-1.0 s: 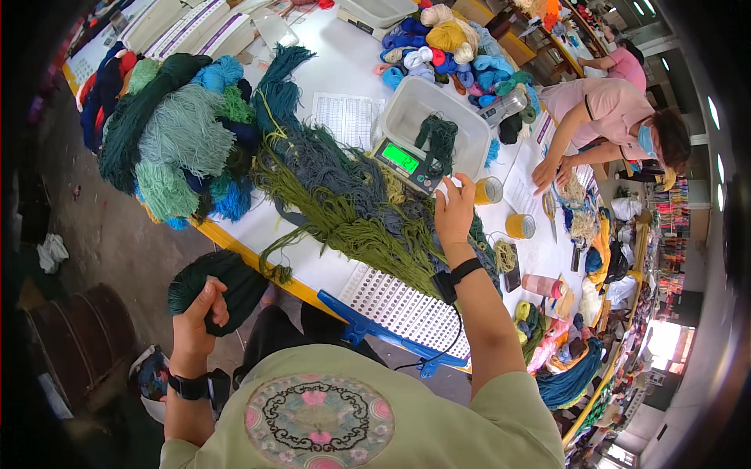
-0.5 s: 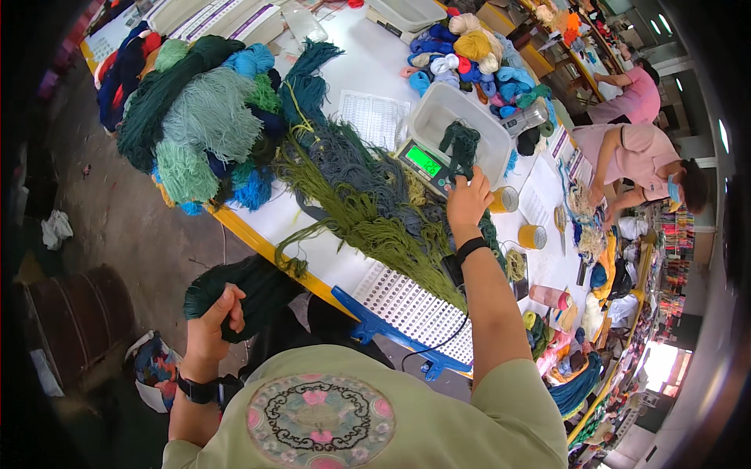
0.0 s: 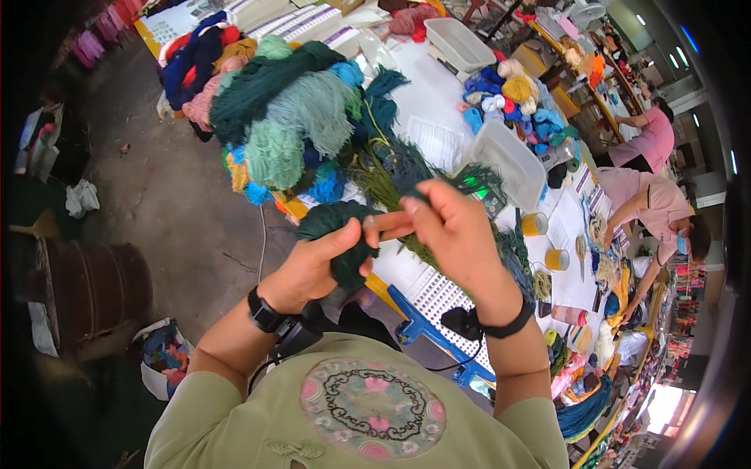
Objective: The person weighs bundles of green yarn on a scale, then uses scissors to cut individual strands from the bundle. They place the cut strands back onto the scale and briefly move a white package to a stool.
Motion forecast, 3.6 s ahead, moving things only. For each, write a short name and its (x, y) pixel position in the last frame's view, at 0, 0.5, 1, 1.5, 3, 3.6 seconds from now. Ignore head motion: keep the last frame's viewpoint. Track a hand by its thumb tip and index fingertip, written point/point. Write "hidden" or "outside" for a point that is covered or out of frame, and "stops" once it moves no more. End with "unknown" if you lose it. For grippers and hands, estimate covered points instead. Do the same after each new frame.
large dark green yarn hank: (338, 234) (286, 268) (299, 281) (317, 281) (297, 284) (178, 208)
small bunch of dark green yarn strands: (469, 188) (369, 231) (375, 263) hidden (424, 269) (486, 294)
left hand: (349, 219)/(370, 241) (276, 213)/(333, 262) (311, 253)/(325, 287) (310, 235)/(325, 272) (291, 267)/(311, 282) (89, 167)/(97, 156)
right hand: (416, 209)/(419, 204) (389, 247)/(364, 253) (387, 273)/(373, 275) (372, 252)/(381, 252) (477, 272)/(467, 279) (564, 306)/(560, 308)

